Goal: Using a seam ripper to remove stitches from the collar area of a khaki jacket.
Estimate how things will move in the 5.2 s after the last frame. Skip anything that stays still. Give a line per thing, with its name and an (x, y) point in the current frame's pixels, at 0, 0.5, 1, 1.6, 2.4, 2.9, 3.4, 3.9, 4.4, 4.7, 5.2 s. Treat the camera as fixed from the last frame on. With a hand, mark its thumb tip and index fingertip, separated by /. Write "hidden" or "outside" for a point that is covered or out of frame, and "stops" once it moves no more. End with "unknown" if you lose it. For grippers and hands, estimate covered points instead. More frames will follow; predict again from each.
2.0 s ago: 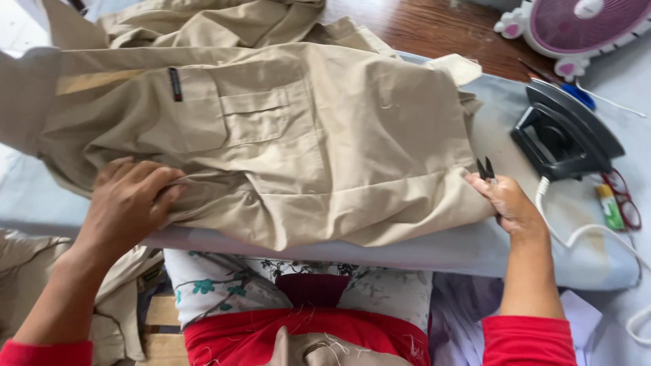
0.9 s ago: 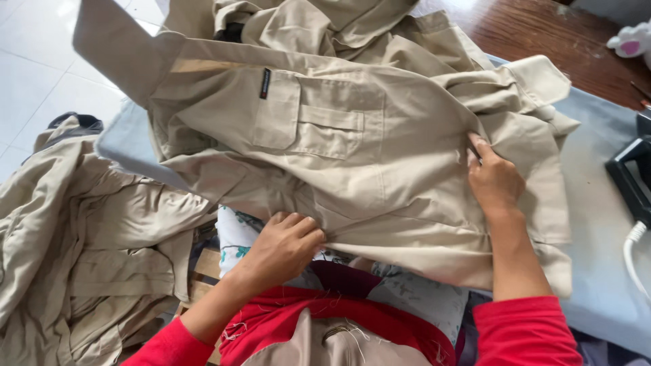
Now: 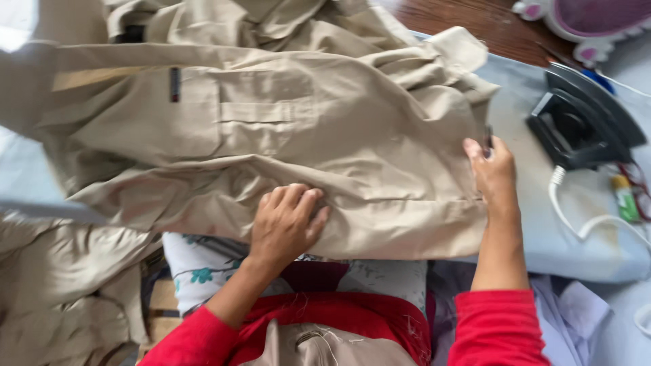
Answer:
khaki jacket: (277, 124) (290, 127) (291, 129) (289, 132) (286, 128) (290, 130) (290, 130) (292, 129) (290, 124) (288, 130) (297, 128)
black thread snips: (488, 145) (518, 158) (520, 194) (530, 200) (469, 190) (459, 189) (432, 210) (419, 205) (468, 137) (461, 135) (457, 136)
left hand: (325, 216)/(323, 199) (326, 218)/(323, 188) (413, 239)/(405, 190) (454, 198)/(448, 195) (410, 203)/(413, 195) (412, 184)/(408, 186) (408, 172)/(407, 176) (410, 177)/(409, 182) (410, 132)/(410, 126) (407, 144)/(403, 133) (414, 261)/(404, 267)
right hand: (463, 148)/(470, 146) (501, 159)/(506, 155) (499, 191)/(494, 188) (513, 192)/(498, 191) (459, 192)/(452, 187) (459, 197)/(448, 190) (421, 220)/(426, 199) (414, 214)/(413, 198) (455, 134)/(457, 125) (453, 139)/(448, 138) (450, 139)/(444, 138)

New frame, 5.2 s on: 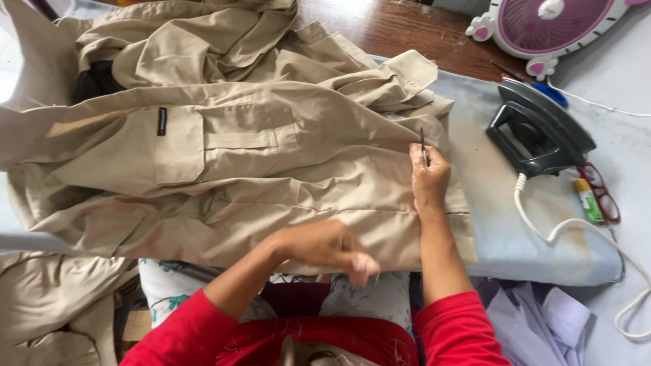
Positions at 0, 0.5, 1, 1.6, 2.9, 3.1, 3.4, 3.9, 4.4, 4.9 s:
khaki jacket: (259, 146) (263, 142) (258, 145) (252, 144) (241, 149) (239, 150) (240, 151) (243, 148) (255, 147) (255, 146)
black thread snips: (424, 150) (423, 154) (423, 149) (390, 158) (230, 223) (224, 226) (224, 225) (286, 183) (317, 175) (314, 176)
left hand: (376, 270)/(369, 278) (359, 152)/(373, 134) (279, 162)/(285, 153) (228, 212)/(224, 203) (202, 224)/(211, 233) (205, 232)/(212, 240) (209, 235)/(214, 239) (239, 321)/(251, 327) (282, 207)/(278, 195) (278, 199)/(274, 200)
right hand: (418, 154)/(413, 153) (413, 154)/(406, 159) (416, 152)/(410, 157) (377, 164)/(369, 166) (247, 237)/(233, 215) (244, 237)/(227, 220) (243, 235)/(224, 221) (285, 203)/(289, 178) (313, 187)/(313, 179) (311, 190)/(309, 181)

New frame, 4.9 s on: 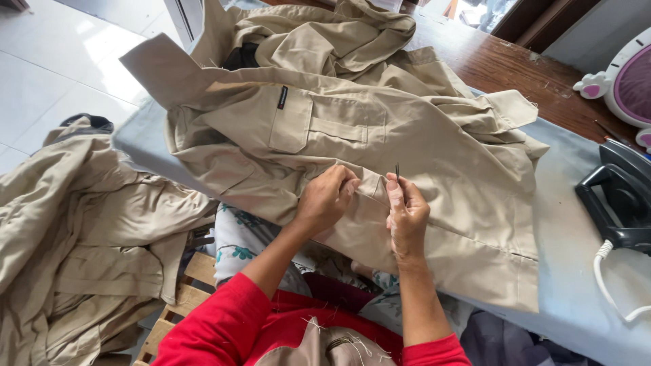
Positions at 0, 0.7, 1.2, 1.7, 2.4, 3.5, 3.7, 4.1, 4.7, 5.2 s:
black thread snips: (398, 177) (370, 203) (380, 201) (395, 209) (408, 159) (343, 106) (348, 112) (339, 113) stops
left hand: (357, 190)/(353, 190) (356, 191)/(356, 198) (359, 205)/(360, 212) (354, 218)/(350, 191) (304, 124)/(293, 106) (320, 134)/(298, 108) (317, 144)/(302, 120) (285, 123)/(285, 124) (274, 129)/(280, 124) (291, 122)/(290, 124)
right hand: (393, 188)/(390, 181) (377, 221)/(375, 205) (381, 216)/(379, 202) (387, 214)/(390, 197) (390, 165)/(384, 155) (335, 113)/(329, 112) (338, 114)/(331, 115) (329, 118)/(324, 116) stops

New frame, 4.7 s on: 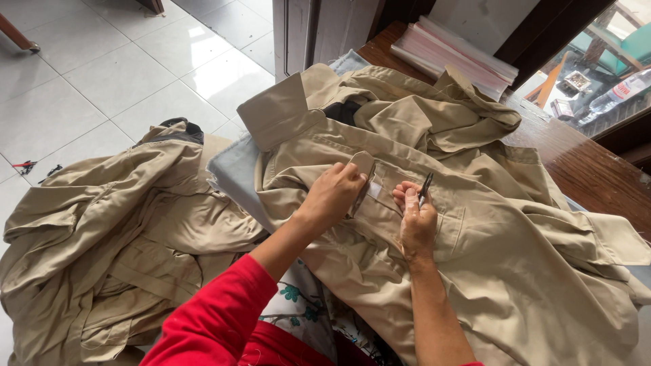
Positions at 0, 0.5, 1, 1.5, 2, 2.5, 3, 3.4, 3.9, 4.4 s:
black thread snips: (424, 190) (428, 190) (422, 174) (423, 180) (424, 180) (422, 182) (370, 199) (377, 195) (387, 192) (387, 195)
left hand: (355, 190)/(362, 187) (374, 189)/(371, 189) (366, 172)/(369, 177) (361, 315)/(360, 320) (355, 191)/(364, 187) (353, 192)/(353, 190) (336, 169)/(342, 174) (354, 194)/(355, 188) (361, 194)/(356, 195) (354, 175)/(357, 182)
right hand: (414, 194)/(407, 188) (416, 194)/(408, 188) (412, 181)/(403, 179) (411, 187)/(403, 183) (413, 186)/(405, 181) (409, 187)/(403, 181) (364, 211)/(368, 189) (374, 206)/(377, 187) (382, 198)/(386, 183) (380, 201)/(382, 184)

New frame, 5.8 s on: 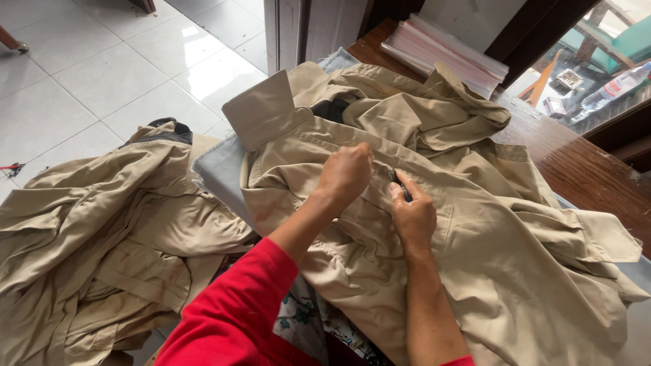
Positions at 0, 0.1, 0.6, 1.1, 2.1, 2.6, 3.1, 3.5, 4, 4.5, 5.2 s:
black thread snips: (400, 184) (400, 184) (393, 178) (399, 163) (385, 169) (378, 172) (375, 169) (373, 169) (398, 163) (384, 162) (372, 169)
left hand: (365, 165)/(364, 166) (367, 154)/(365, 157) (366, 165)/(371, 163) (367, 170)/(369, 165) (371, 171)/(371, 167) (370, 167)/(366, 164) (370, 165)/(367, 164) (370, 162)/(368, 162) (367, 142)/(368, 147) (368, 170)/(363, 166) (364, 157)/(363, 159)
right hand: (395, 189)/(399, 176) (395, 189)/(399, 175) (392, 186)/(395, 173) (399, 172)/(398, 166) (388, 184)/(390, 173) (381, 183)/(381, 171) (379, 179)/(378, 169) (377, 180)/(376, 169) (396, 168)/(395, 158) (382, 174)/(384, 161) (376, 181)/(375, 170)

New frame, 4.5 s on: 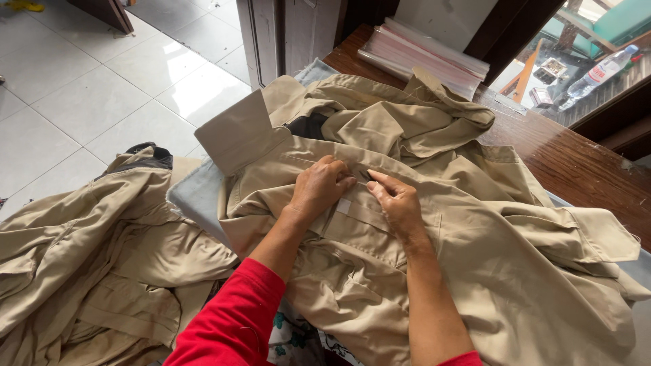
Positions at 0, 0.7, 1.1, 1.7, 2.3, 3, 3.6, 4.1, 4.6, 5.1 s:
black thread snips: (367, 177) (356, 184) (357, 181) (370, 178) (369, 172) (374, 171) stops
left hand: (352, 186)/(347, 181) (346, 173)/(346, 174) (348, 173)/(347, 172) (351, 174)/(344, 175) (331, 252)/(331, 269) (311, 170)/(310, 165) (336, 164)/(334, 159) (281, 251)/(311, 262) (343, 245)/(348, 239) (352, 184)/(352, 181)
right hand: (365, 189)/(368, 175) (360, 197)/(359, 185) (364, 192)/(360, 182) (368, 185)/(370, 173) (371, 185)/(372, 173) (374, 183)/(377, 171) (374, 182)/(378, 171) (373, 185)/(376, 173) (377, 183)/(380, 171) (379, 181)/(378, 174)

